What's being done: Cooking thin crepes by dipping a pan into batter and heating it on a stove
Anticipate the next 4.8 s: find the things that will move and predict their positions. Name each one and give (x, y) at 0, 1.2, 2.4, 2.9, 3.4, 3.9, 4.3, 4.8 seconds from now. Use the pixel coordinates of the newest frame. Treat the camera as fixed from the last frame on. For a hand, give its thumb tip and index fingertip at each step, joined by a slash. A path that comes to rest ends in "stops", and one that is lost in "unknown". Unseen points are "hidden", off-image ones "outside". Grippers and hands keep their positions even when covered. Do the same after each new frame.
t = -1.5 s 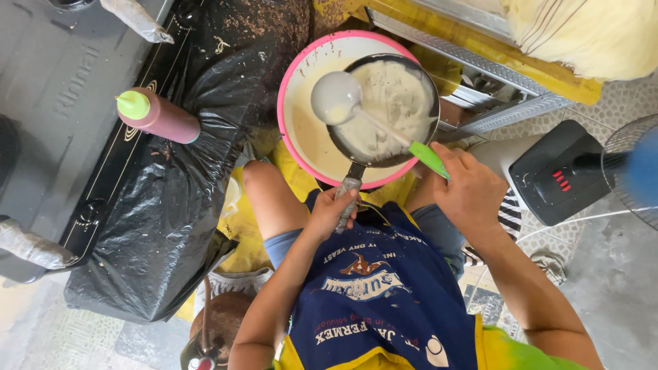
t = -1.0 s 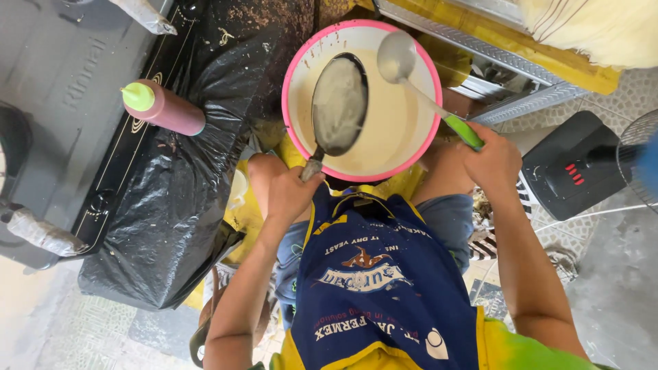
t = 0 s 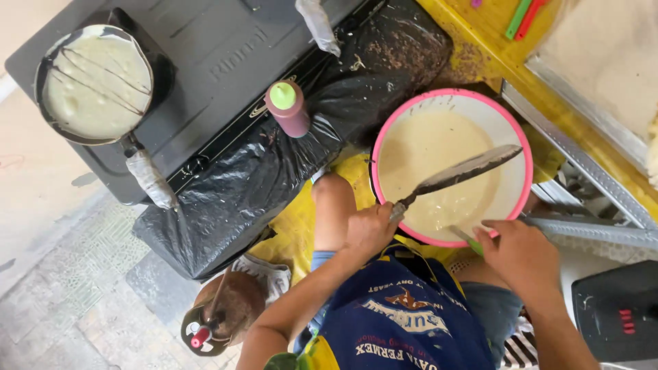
black frying pan with wrapped handle: (468, 170) outside outside stops
black frying pan with wrapped handle: (317, 25) (609, 44) hidden (209, 118) (310, 159) (467, 215) (442, 200) (254, 171)
ladle with green handle: (468, 241) (486, 263) stops
chocolate squeeze bottle with green cap: (288, 108) (288, 108) (288, 108) (341, 129) (405, 154) (528, 275) (528, 217) (323, 112)
left hand: (396, 212)/(388, 207) outside/(317, 9) (419, 183)/(420, 177) (321, 223)/(315, 217) (323, 261)/(317, 272) (418, 281)/(409, 290) (392, 278)/(387, 286) (290, 296)/(290, 299)
right hand: (476, 231)/(489, 222) (653, 162)/(611, 139) outside (319, 179)/(321, 166) (370, 165)/(398, 120) (501, 280)/(527, 250) (495, 218)/(536, 188) (318, 132)/(336, 96)

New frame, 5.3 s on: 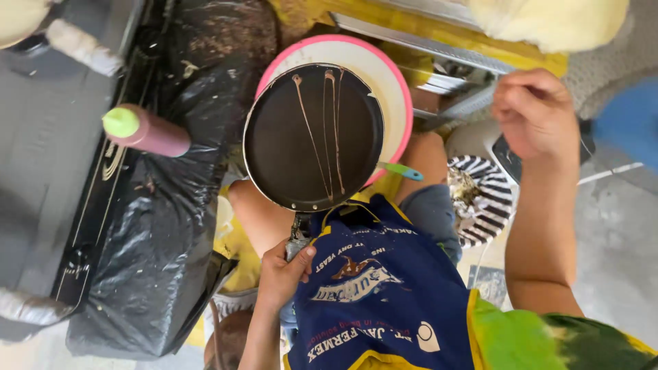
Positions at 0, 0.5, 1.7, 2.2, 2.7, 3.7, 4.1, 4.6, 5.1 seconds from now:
black frying pan with wrapped handle: (314, 137) (443, 141) (305, 115) (313, 98) (285, 88) (365, 108) (370, 102) (332, 96) (328, 121)
ladle with green handle: (399, 170) hidden (396, 110) (376, 109) (359, 64) (400, 98) (416, 89) (413, 117) (384, 156)
left hand: (311, 250)/(307, 259) (390, 233)/(376, 245) (293, 191)/(278, 208) (294, 160)/(292, 180) (279, 157)/(294, 173) (342, 173)/(336, 187) (344, 181)/(343, 192) (300, 168)/(278, 172) (290, 187)/(288, 185)
right hand: (500, 98)/(506, 88) (491, 144)/(493, 133) (428, 116)/(428, 112) (450, 123)/(437, 100) (429, 100)/(415, 71) (443, 139)/(442, 113) (466, 138)/(463, 110) (456, 144)/(452, 129) (397, 158)/(393, 151)

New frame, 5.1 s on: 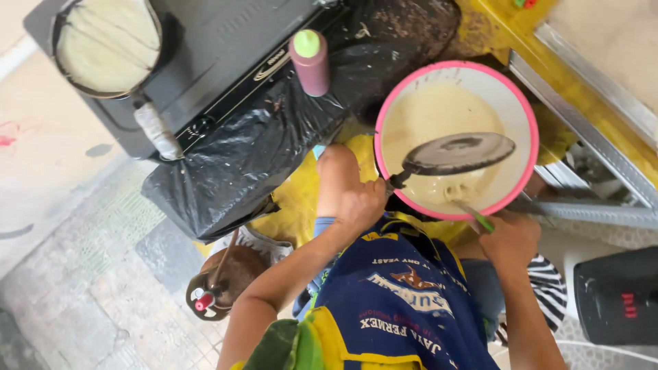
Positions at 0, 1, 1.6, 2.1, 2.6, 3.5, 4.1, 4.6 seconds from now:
black frying pan with wrapped handle: (459, 154) (390, 73) (96, 37) hidden hidden (146, 143) stops
black frying pan with wrapped handle: (107, 43) (79, 35) outside outside outside (224, 131) (420, 171) (446, 177)
ladle with green handle: (473, 214) hidden (486, 233) stops
chocolate squeeze bottle with green cap: (309, 62) (309, 62) (309, 62) (309, 62) (309, 62) (325, 73) (472, 203) (516, 238)
left hand: (377, 186)/(377, 183) (326, 163)/(326, 171) (137, 111)/(159, 115) unknown
right hand: (485, 223)/(483, 215) (104, 105)/(114, 114) (490, 80)/(442, 67) outside outside (304, 105)/(339, 55) (458, 215)/(476, 176) (498, 246)/(522, 220)

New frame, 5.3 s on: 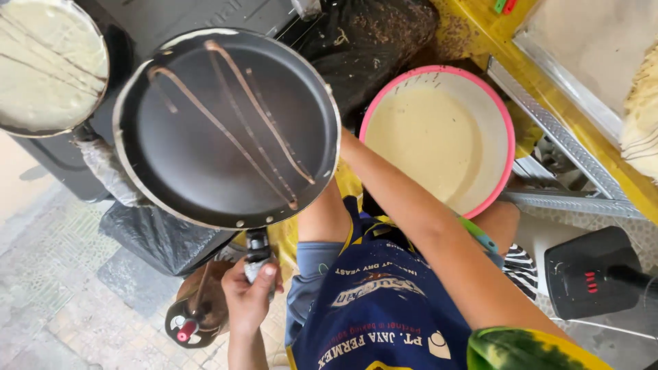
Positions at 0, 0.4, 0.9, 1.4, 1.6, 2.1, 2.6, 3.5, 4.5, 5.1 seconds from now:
black frying pan with wrapped handle: (227, 128) (412, 157) (473, 179) (415, 156) (418, 154) (439, 140) (422, 135) (474, 178) (445, 158) (455, 172)
ladle with green handle: (478, 234) (478, 234) (478, 234) (478, 201) (520, 199) (498, 182) (507, 152) (503, 183) (517, 190) (454, 221)
chocolate squeeze bottle with green cap: (366, 142) (293, 94) stops
left hand: (272, 266)/(274, 265) (367, 256)/(357, 267) (413, 250)/(398, 261) (376, 221)/(355, 222) (373, 215)/(350, 215) (392, 184)/(381, 197) (385, 197)/(387, 213) (425, 223)/(409, 228) (403, 218)/(380, 210) (382, 209)/(377, 200)
right hand: (297, 95)/(295, 70) (501, 162)/(502, 162) (535, 293)/(548, 293) (500, 212)/(498, 214) (558, 220)/(558, 218) (557, 238)/(555, 207) (559, 213)/(560, 187) (538, 241)/(548, 222) (545, 247)/(554, 231) (481, 246)/(471, 233)

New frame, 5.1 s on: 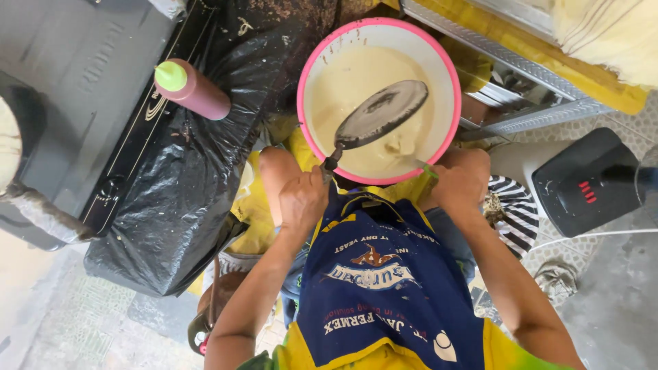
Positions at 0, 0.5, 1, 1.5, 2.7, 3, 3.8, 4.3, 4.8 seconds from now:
black frying pan with wrapped handle: (170, 7) (170, 7) (170, 7) outside outside outside (47, 218) (335, 128) (397, 127)
black frying pan with wrapped handle: (381, 114) (374, 92) (339, 96) outside outside stops
ladle with green handle: (419, 163) (424, 164) (438, 172) stops
chocolate squeeze bottle with green cap: (193, 89) (193, 89) (193, 89) (193, 89) (193, 89) (193, 89) (196, 94) (391, 148) (476, 154)
left hand: (320, 173)/(314, 166) (328, 159)/(318, 152) (329, 159)/(319, 161) (227, 37)/(242, 47) (265, 84)/(299, 82) (299, 107)/(319, 100) (200, 267)/(195, 265) (328, 214)/(329, 225) (371, 210)/(368, 223)
right hand: (443, 180)/(433, 169) (426, 138)/(437, 136) outside outside outside outside (199, 134)/(201, 64) (383, 166)/(373, 118) (463, 168)/(469, 119)

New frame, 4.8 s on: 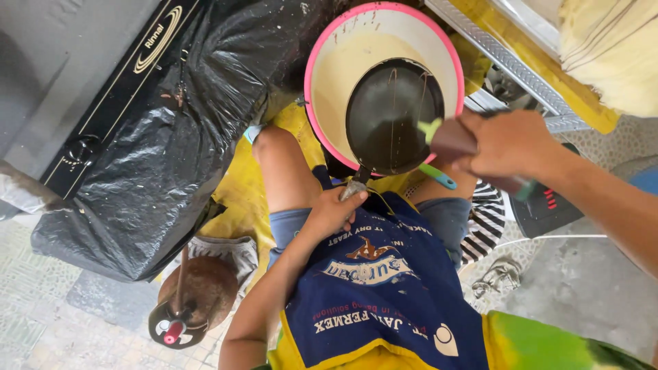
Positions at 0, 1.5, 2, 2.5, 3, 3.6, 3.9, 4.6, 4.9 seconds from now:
black frying pan with wrapped handle: (395, 116) (137, 86) (305, 79) (366, 94) (371, 75) (353, 62) (355, 35) (411, 102) (423, 92)
ladle with green handle: (437, 176) hidden (406, 155) (449, 132) (450, 120) (444, 53) (435, 78) (451, 98) (476, 107)
chocolate squeeze bottle with green cap: (471, 152) outside (195, 22) stops
left hand: (361, 194)/(356, 207) (232, 220)/(240, 222) (302, 184)/(288, 195) (329, 164)/(308, 165) (331, 134)/(318, 153) (321, 127)/(332, 145) (346, 135)/(352, 143) (367, 150)/(353, 161) (370, 163)/(359, 172)
right hand: (458, 164)/(469, 118) (205, 26)/outside (426, 148)/(425, 139) (472, 141)/(471, 142) (502, 160)/(503, 132) (490, 111)/(489, 85) (491, 134)/(486, 108) (473, 154)/(483, 130) (506, 171)/(514, 145)

